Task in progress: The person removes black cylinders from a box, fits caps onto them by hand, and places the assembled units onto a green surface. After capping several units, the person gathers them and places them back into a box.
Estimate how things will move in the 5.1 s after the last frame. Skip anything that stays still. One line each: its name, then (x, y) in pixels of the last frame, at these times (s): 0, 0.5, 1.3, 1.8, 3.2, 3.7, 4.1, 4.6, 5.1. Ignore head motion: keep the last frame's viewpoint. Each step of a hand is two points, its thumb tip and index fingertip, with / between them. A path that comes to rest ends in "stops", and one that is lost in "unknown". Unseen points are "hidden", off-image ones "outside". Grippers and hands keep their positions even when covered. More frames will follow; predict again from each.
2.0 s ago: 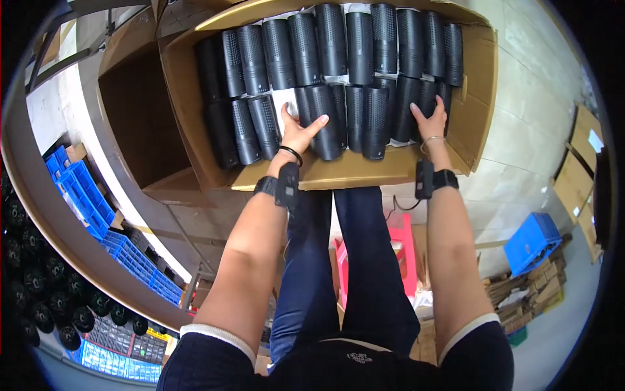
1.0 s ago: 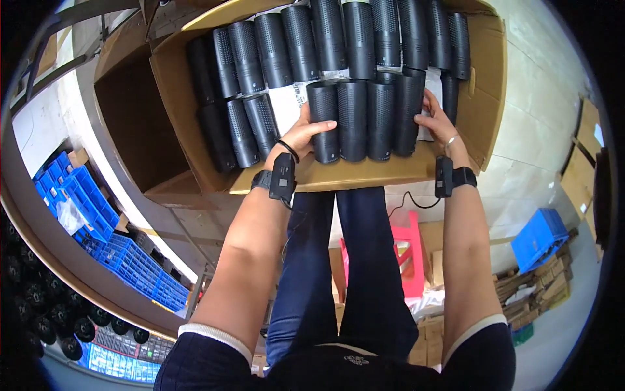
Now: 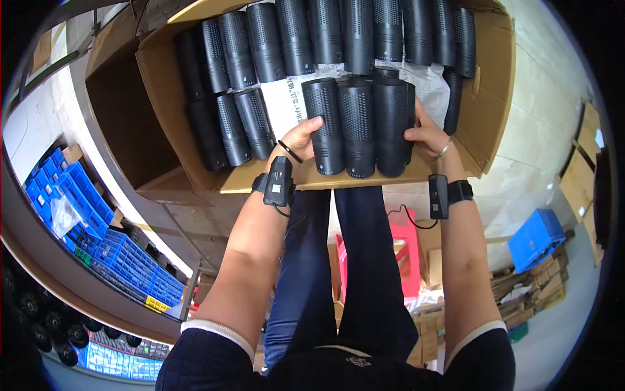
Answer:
bunch of black cylinders: (359, 127) (359, 135) (374, 263) outside (179, 337) (184, 335) hidden hidden hidden
black cylinder: hidden hidden hidden hidden hidden (199, 373) (203, 382) (204, 385) (205, 387)
black cylinder: hidden hidden hidden hidden hidden (194, 337) (196, 350) stops
black cylinder: hidden hidden hidden hidden hidden (184, 337) (187, 351) stops
left hand: (318, 119)/(337, 116) (321, 119)/(343, 120) (304, 272)/(339, 243) outside (191, 346)/(191, 331) (196, 350)/(194, 336) (211, 358)/(200, 349) (205, 362)/(201, 354) (202, 363)/(201, 355)
right hand: (405, 134)/(400, 91) (393, 134)/(379, 114) (429, 277)/(409, 222) outside (157, 345)/(154, 319) (150, 324)/(136, 306) (148, 338)/(147, 332) (196, 359)/(195, 355) (197, 363)/(197, 358)

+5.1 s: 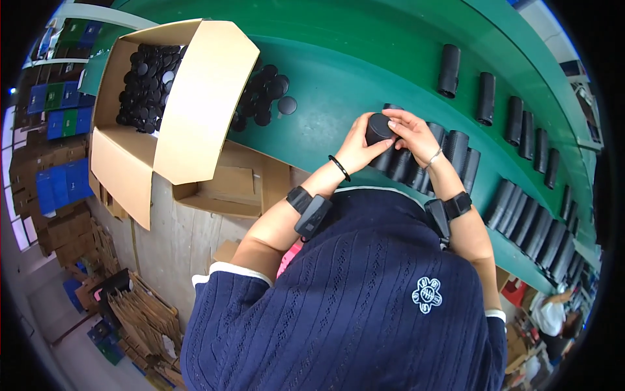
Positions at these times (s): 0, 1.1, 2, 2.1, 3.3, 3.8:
black cylinder: (379, 129) (365, 141) (429, 61) (430, 59) (463, 67) (463, 67)
black cylinder: (392, 133) (392, 133) (386, 138) (385, 139) (368, 97) (342, 18)
left hand: (391, 143)/(374, 115) (378, 159)/(371, 128) (399, 130)/(378, 99) (399, 130)/(379, 100) (376, 117)/(358, 83) (356, 26)/(334, 14)
right hand: (390, 124)/(383, 115) (381, 140)/(371, 124) (420, 84)/(442, 64) (423, 81)/(444, 63) (385, 99)/(379, 89) (448, 161)/(444, 150)

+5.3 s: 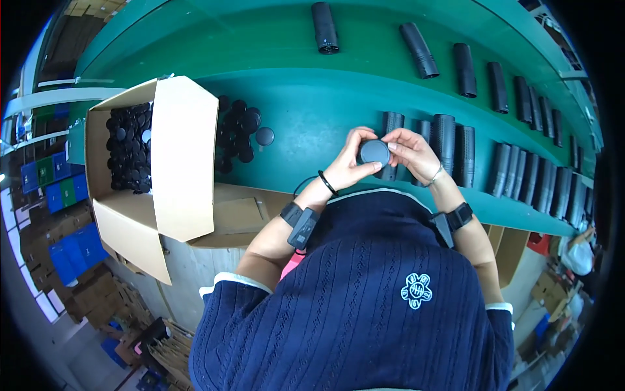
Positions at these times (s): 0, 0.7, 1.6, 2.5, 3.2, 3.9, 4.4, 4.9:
black cylinder: (373, 153) (356, 133) (323, 102) (314, 20) stops
black cylinder: (391, 146) (391, 146) (391, 146) (392, 149) (375, 135) (373, 125) (375, 126) (371, 137)
left hand: (381, 167)/(375, 138) (348, 114)/(358, 116) (327, 107)/(337, 86) (405, 139)/(391, 116) (381, 148)/(381, 122) (385, 147)/(374, 112) (386, 147)/(377, 115) (377, 157)/(370, 124)
right hand: (391, 144)/(386, 141) (370, 121)/(374, 124) (387, 116)/(377, 116) (417, 129)/(411, 126) (391, 133)/(382, 124) (389, 120)/(375, 113) (385, 129)/(378, 116) (370, 157)/(375, 120)

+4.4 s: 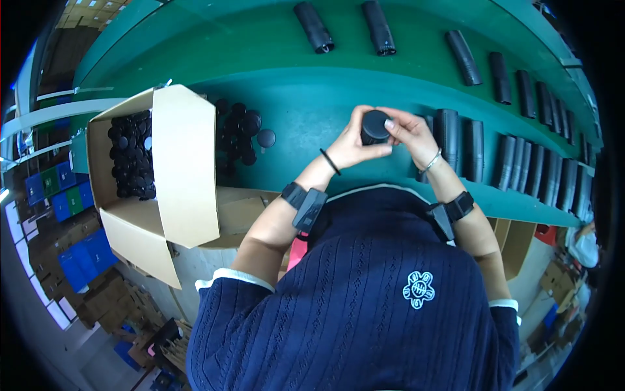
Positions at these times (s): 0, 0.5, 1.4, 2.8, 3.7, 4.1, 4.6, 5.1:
black cylinder: (375, 127) (370, 140) (366, 138) (331, 23) stops
black cylinder: (425, 150) (425, 150) (425, 150) (390, 125) (385, 143) (381, 132) (245, 26) (252, 34)
left hand: (388, 146)/(378, 112) (380, 156)/(371, 123) (383, 157)/(384, 130) (399, 147)/(393, 109) (390, 160)/(384, 122) (388, 151)/(379, 114) (267, 43)/(232, 32) (371, 85)/(370, 82)
right hand: (386, 127)/(379, 113) (372, 156)/(375, 118) (392, 157)/(384, 141) (409, 140)/(408, 115) (400, 138)/(397, 120) (390, 147)/(386, 111) (432, 123)/(427, 115) (442, 155)/(446, 144)

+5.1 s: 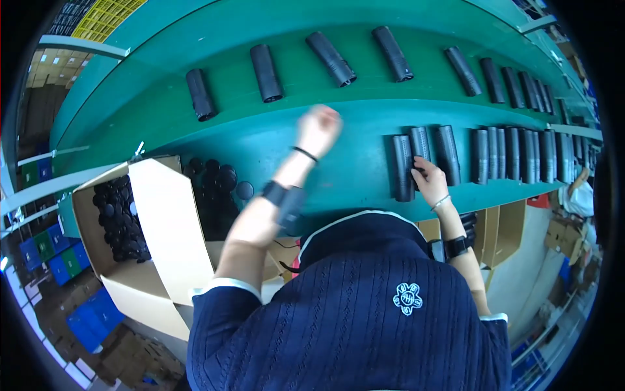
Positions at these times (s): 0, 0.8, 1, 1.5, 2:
black cylinder: (402, 168) (359, 170) (355, 168) (357, 169) (363, 155)
left hand: (333, 119)/(331, 116) (370, 184)/(359, 152) (366, 179)/(357, 151) (372, 185)/(354, 152) (374, 177)/(356, 141)
right hand: (415, 171)/(417, 159) (374, 167)/(361, 152) (370, 166)/(355, 150) (372, 163)/(359, 151) (377, 151)/(367, 131)

